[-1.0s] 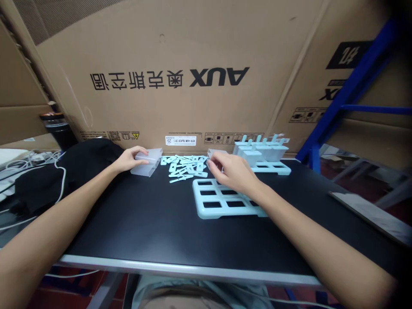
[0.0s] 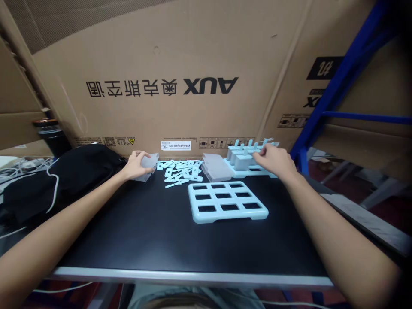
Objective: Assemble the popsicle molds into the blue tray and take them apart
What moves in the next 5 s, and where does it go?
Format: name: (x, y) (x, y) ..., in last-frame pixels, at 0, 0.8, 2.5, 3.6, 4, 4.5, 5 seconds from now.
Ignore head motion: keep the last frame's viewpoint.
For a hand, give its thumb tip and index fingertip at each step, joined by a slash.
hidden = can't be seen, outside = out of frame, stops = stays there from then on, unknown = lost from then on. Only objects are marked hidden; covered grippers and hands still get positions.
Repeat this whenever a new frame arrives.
translucent popsicle mold cup: (242, 163) (242, 163) hidden (189, 153) (198, 157) (181, 180) (156, 175)
light blue popsicle stick lid: (243, 155) (243, 155) hidden (180, 164) hidden hidden hidden
left hand: (154, 169)/(151, 158) (153, 169)/(149, 158) (178, 185)/(180, 185) (175, 181)/(175, 182) (178, 178)/(177, 175) (182, 177)/(181, 179) (190, 185)/(196, 179)
right hand: (255, 154)/(260, 156) (232, 167)/(247, 171) unknown

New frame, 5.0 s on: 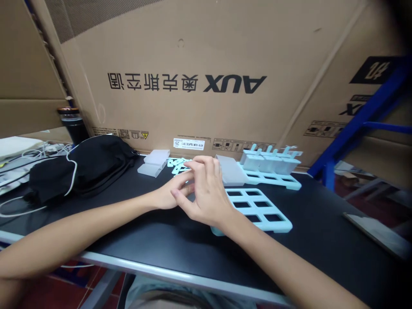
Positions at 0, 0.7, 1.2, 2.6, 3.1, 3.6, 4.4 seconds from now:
translucent popsicle mold cup: (170, 173) (146, 164) (148, 165) (153, 164) (149, 164) stops
left hand: (203, 188)/(210, 182) (149, 162)/(148, 160) (151, 161)/(143, 159) (160, 176)/(149, 163) (190, 182)/(190, 180) (217, 176)/(214, 179) (218, 175)/(215, 179)
right hand: (176, 190)/(183, 167) (245, 195)/(247, 198) (241, 199)/(243, 202) (244, 196)/(246, 200) (244, 171)/(245, 173) (238, 171)/(235, 169) (235, 181)/(236, 170)

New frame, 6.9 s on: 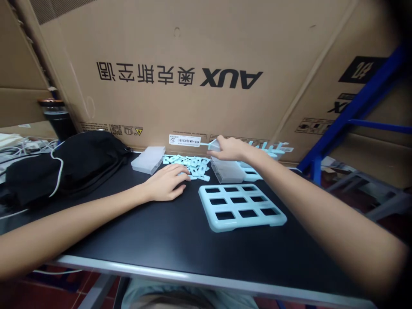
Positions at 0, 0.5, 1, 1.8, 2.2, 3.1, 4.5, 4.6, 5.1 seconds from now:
translucent popsicle mold cup: (218, 146) (199, 146) (244, 157) (249, 160) (249, 162) (223, 149) stops
light blue popsicle stick lid: (210, 145) (192, 148) hidden hidden hidden hidden hidden hidden hidden
left hand: (185, 187)/(190, 183) (183, 185)/(187, 184) (182, 185)/(187, 184) (181, 184)/(189, 181) (183, 182)/(194, 177) (207, 190)/(212, 184) (205, 192)/(207, 189) stops
right hand: (209, 153)/(217, 144) (186, 154)/(198, 146) (239, 153)/(239, 154) (244, 165)/(245, 156) (244, 165)/(245, 151) (224, 152)/(224, 148) (258, 140)/(258, 133) (264, 147)/(267, 140) (258, 161)/(275, 156)

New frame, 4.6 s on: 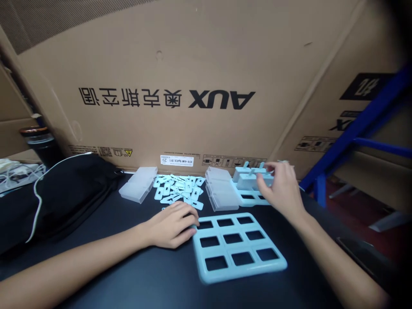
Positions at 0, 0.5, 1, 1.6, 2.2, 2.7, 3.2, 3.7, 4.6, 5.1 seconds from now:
translucent popsicle mold cup: (265, 181) (263, 182) (263, 184) (268, 183) (209, 181) (196, 177) (233, 187) (221, 184) stops
light blue popsicle stick lid: (265, 174) (265, 174) (264, 176) (270, 175) (200, 180) (181, 186) hidden hidden hidden hidden
left hand: (194, 232)/(197, 228) (193, 231)/(196, 228) (192, 238)/(195, 234) (191, 243)/(191, 238) (192, 242)/(192, 237) (192, 242)/(192, 237) (191, 237)/(191, 234) (191, 237)/(191, 235) (188, 234)/(192, 236) (187, 235)/(192, 236)
right hand: (259, 175)/(262, 166) (255, 184)/(274, 177) (255, 185)/(268, 186) (258, 184)/(275, 183) (203, 192)/(208, 177) (185, 183)/(194, 166) (234, 196)/(230, 173) (224, 190)/(217, 174) (243, 186)/(253, 189) (239, 188)/(254, 191)

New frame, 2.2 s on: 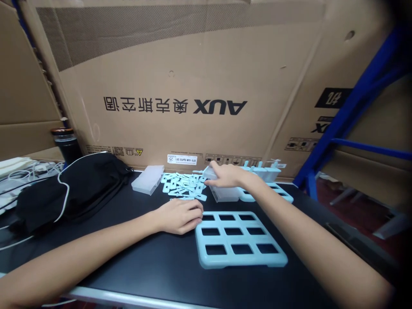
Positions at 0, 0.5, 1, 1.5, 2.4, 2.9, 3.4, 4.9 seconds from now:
translucent popsicle mold cup: (213, 173) (201, 170) (233, 178) (223, 177) (223, 179) (223, 179) (223, 179) hidden
translucent popsicle mold cup: (244, 179) (244, 179) (244, 179) (244, 179) (244, 179) (246, 179) (261, 172) (232, 184)
light blue popsicle stick lid: (205, 173) (188, 179) hidden hidden hidden hidden hidden hidden
light blue popsicle stick lid: (245, 172) (245, 172) (245, 172) (245, 172) (245, 172) (247, 171) (262, 165) hidden
right hand: (208, 182)/(212, 171) (192, 174)/(199, 162) (235, 185)/(231, 167) (226, 182)/(219, 170) (243, 180)/(252, 184) (239, 182)/(253, 186) (250, 172)/(253, 173) (232, 193)/(228, 181)

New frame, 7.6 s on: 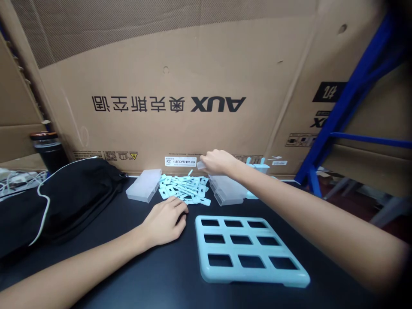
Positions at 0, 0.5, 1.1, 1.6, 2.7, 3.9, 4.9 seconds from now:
translucent popsicle mold cup: (204, 165) (229, 161) (207, 168) (167, 161) (152, 170) stops
left hand: (183, 216)/(187, 216) (184, 217)/(189, 215) (139, 166)/(139, 167) (167, 176)/(158, 160) (144, 170)/(143, 170) (146, 174)/(146, 169) (146, 174)/(146, 169)
right hand: (203, 169)/(204, 165) (221, 159)/(223, 155) (200, 177)/(200, 165) (177, 158)/(175, 167) (160, 171)/(159, 169) (168, 183)/(160, 179) (176, 179)/(173, 181)

